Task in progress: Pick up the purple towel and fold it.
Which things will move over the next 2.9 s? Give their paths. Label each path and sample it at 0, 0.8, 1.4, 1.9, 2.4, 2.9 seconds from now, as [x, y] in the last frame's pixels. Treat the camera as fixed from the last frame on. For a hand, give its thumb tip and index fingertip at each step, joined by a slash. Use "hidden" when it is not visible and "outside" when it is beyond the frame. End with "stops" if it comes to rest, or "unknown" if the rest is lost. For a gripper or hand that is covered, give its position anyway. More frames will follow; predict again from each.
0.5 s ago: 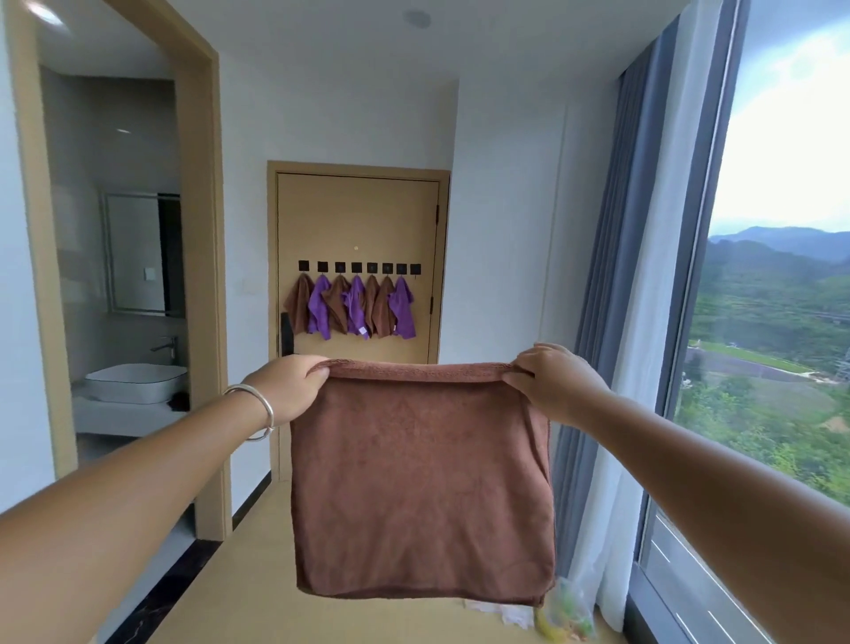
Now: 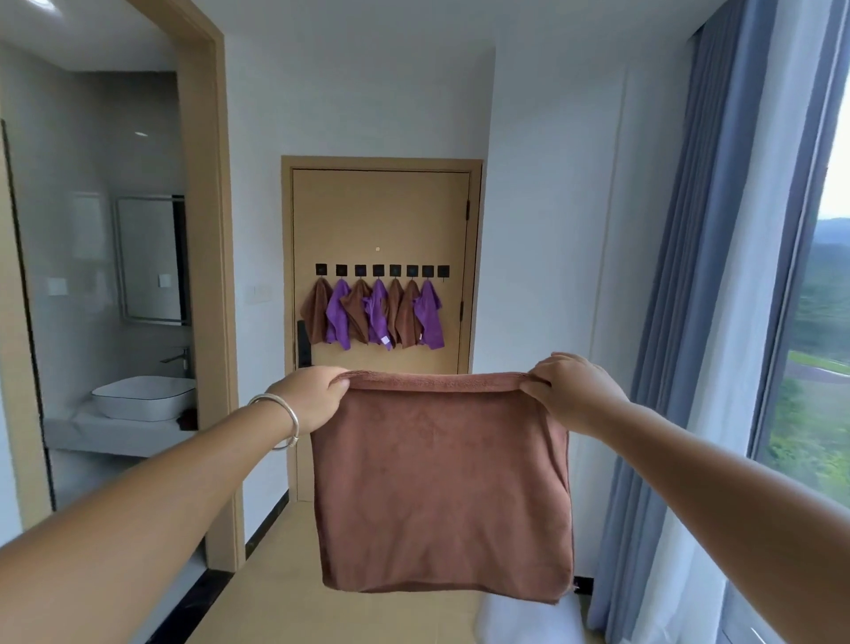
brown towel: [444, 485] [434, 375] [412, 344] [424, 322] [437, 307] [436, 304]
left hand: [344, 375]/[353, 383] [384, 330]/[386, 340] [381, 307]/[381, 312] [396, 291]/[399, 292] [415, 286]/[426, 283] [430, 282]/[430, 282]
right hand: [523, 374]/[527, 386] [477, 330]/[483, 340] [444, 305]/[445, 309] [448, 288]/[449, 291] [460, 284]/[456, 286] [452, 284]/[452, 278]

